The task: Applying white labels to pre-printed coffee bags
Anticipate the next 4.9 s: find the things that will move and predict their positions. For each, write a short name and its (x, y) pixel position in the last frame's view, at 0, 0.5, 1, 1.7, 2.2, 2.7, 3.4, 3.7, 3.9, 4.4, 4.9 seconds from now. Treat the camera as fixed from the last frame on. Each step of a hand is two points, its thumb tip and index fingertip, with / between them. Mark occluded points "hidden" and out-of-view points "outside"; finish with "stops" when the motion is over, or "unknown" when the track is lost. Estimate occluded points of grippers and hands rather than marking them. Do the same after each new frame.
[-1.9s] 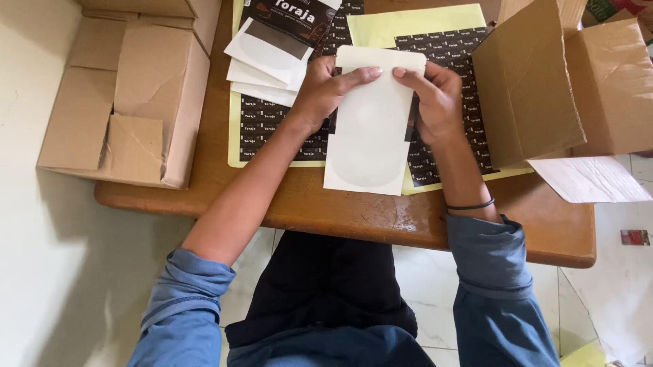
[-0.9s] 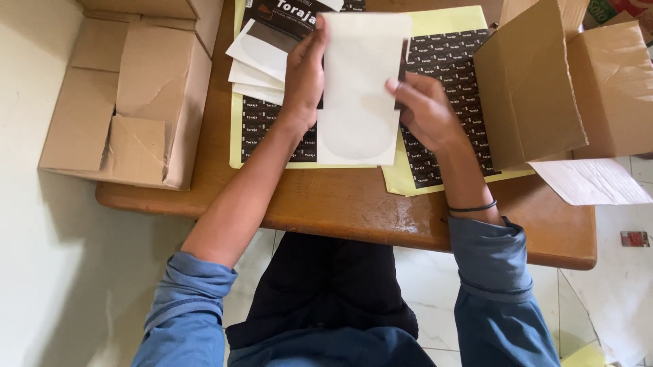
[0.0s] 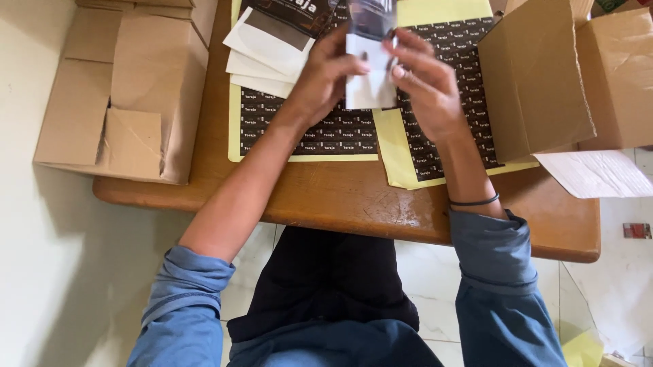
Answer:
white Toraja coffee pouch with dark label: (371, 43) (378, 31) (387, 18) (396, 24) (395, 27) (404, 22) (391, 10) (394, 7) (393, 3) outside outside
left hand: (371, 67)/(377, 25) (382, 81)/(363, 51) (371, 51)/(371, 33) (373, 50)/(378, 51) (386, 62)/(381, 59) (388, 61)/(380, 60) (390, 76)/(383, 62) (385, 70)/(382, 53) (376, 61)/(376, 48) (383, 62)/(378, 60) (443, 111)/(458, 66)
right hand: (394, 72)/(390, 52) (386, 84)/(398, 52) (417, 55)/(414, 51) (416, 51)/(408, 61) (394, 66)/(396, 61) (434, 42)/(416, 36) (418, 51)/(409, 62) (397, 69)/(398, 52) (410, 56)/(403, 59) (410, 53)/(414, 41) (618, 135)/(643, 150)

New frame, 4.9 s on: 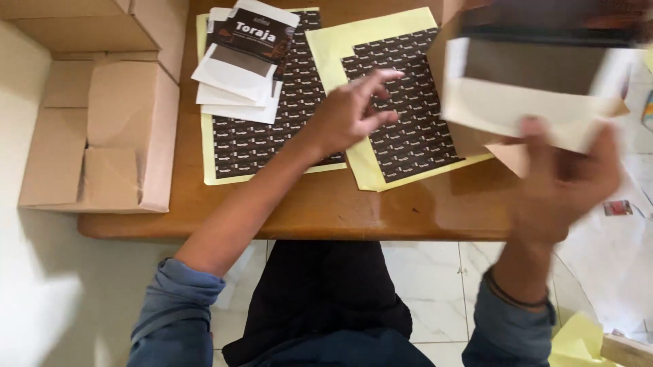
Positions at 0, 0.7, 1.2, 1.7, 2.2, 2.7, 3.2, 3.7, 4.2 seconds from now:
white Toraja coffee pouch with dark label: (546, 41) (568, 71) (494, 92) (458, 91) stops
white Toraja coffee pouch with dark label: (247, 48) (247, 48) (247, 48) (247, 48) (247, 48) (247, 48) (254, 56) (269, 49) (317, 38)
open cardboard box: (500, 107) (496, 93) (498, 93) (490, 97) (466, 91) (425, 90) stops
left hand: (393, 115)/(398, 75) (446, 128)/(461, 111) (412, 135)/(427, 122) (413, 137)/(428, 122) (388, 138)/(419, 106) (274, 51)/(273, 34) (265, 69)/(222, 35) (252, 60)/(231, 40) (307, 74)/(281, 55)
right hand: (534, 118)/(557, 128) (560, 127)/(572, 121) (511, 122)/(543, 100) (475, 127)/(483, 127) (468, 121)/(469, 135) (459, 77)/(449, 83) (323, 110)/(333, 94) (330, 93)/(335, 98) (333, 92)/(335, 77)

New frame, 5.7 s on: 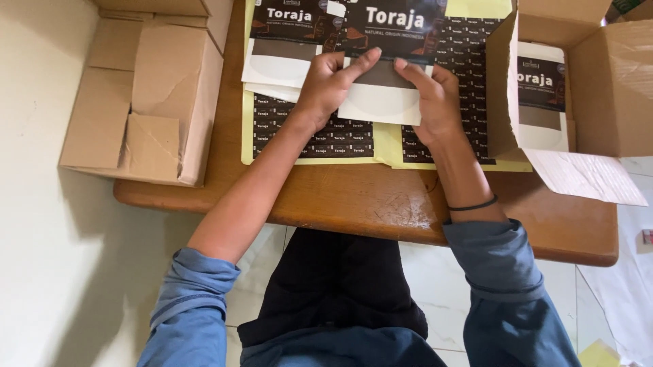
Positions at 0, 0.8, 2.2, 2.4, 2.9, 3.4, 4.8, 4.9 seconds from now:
white Toraja coffee pouch with dark label: (390, 43) (390, 14) (387, 34) (390, 32) (389, 43) (385, 44) (391, 37) (392, 35)
left hand: (376, 54)/(351, 73) (396, 70)/(376, 78) (387, 63)/(379, 59) (371, 48)/(360, 75) (388, 65)/(384, 64) (382, 59)/(357, 76) (389, 69)/(371, 66) (390, 67)/(368, 79)
right hand: (396, 64)/(398, 70) (395, 68)/(399, 62) (396, 67)/(399, 65) (409, 59)/(407, 68) (399, 64)/(400, 71) (403, 62)/(413, 86) (405, 61)/(406, 75) (409, 57)/(409, 74)

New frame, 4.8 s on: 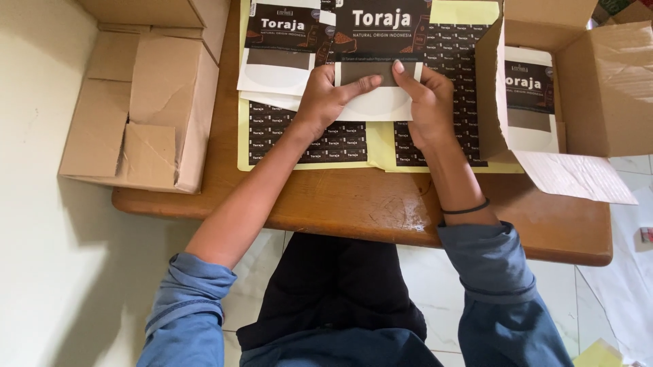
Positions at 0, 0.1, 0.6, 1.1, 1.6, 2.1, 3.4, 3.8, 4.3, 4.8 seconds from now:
white Toraja coffee pouch with dark label: (380, 45) (380, 43) (381, 34) (386, 26) (378, 25) (383, 28) (379, 26) (379, 26) (380, 24) (391, 29)
left hand: (379, 76)/(362, 74) (379, 74)/(359, 86) (371, 65)/(347, 82) (371, 70)/(360, 78) (355, 55)/(352, 72) (376, 75)/(373, 73) (354, 53)/(364, 56) (371, 71)/(365, 68) (355, 56)/(355, 62) (368, 65)/(355, 87)
right hand: (394, 68)/(396, 81) (398, 64)/(398, 81) (380, 80)/(386, 75) (407, 61)/(402, 75) (397, 70)/(394, 69) (384, 78)/(384, 72) (411, 59)/(397, 63) (390, 74)/(393, 68) (409, 62)/(396, 67) (400, 68)/(397, 69)

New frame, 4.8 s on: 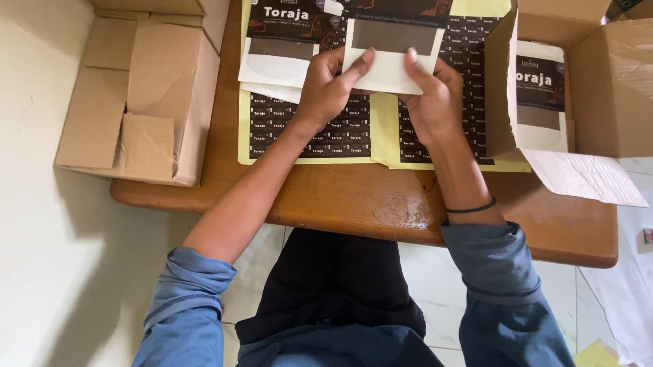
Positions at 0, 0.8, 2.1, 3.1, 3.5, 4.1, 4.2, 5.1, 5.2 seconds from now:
white Toraja coffee pouch with dark label: (397, 17) (388, 28) (385, 37) (378, 57) (377, 67) (377, 76) (378, 78) (380, 90) (380, 91)
left hand: (373, 55)/(358, 79) (372, 52)/(360, 75) (380, 59)/(364, 74) (377, 65)/(373, 64) (379, 69)/(372, 71) (380, 68)/(373, 74) (380, 70)/(371, 74) (379, 70)/(359, 77) (378, 69)/(352, 60)
right hand: (406, 59)/(402, 61) (406, 57)/(405, 61) (401, 59)/(406, 76) (389, 72)/(396, 69) (387, 80)/(391, 69) (386, 74)/(392, 69) (388, 72)/(392, 67) (388, 69)/(396, 76) (389, 70)/(397, 77)

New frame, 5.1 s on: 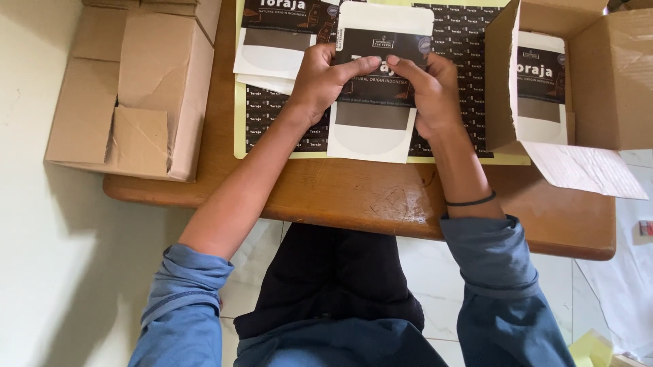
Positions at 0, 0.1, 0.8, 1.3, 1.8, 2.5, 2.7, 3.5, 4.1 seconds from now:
white Toraja coffee pouch with dark label: (380, 82) (380, 83) (380, 94) (373, 110) (373, 113) (373, 115) (373, 114) (374, 107) (372, 98)
left hand: (379, 61)/(359, 68) (378, 60)/(351, 51) (378, 55)/(372, 60) (379, 62)/(373, 63) (376, 61)/(332, 66) (374, 60)/(358, 40) (376, 58)/(360, 37) (365, 49)/(339, 33) (356, 44)/(334, 31)
right hand: (388, 60)/(396, 67) (389, 61)/(398, 68) (390, 63)/(395, 58) (388, 65)/(390, 65) (385, 66)/(392, 70) (387, 65)/(395, 44) (388, 65)/(400, 42) (399, 58)/(411, 38) (409, 53)/(423, 33)

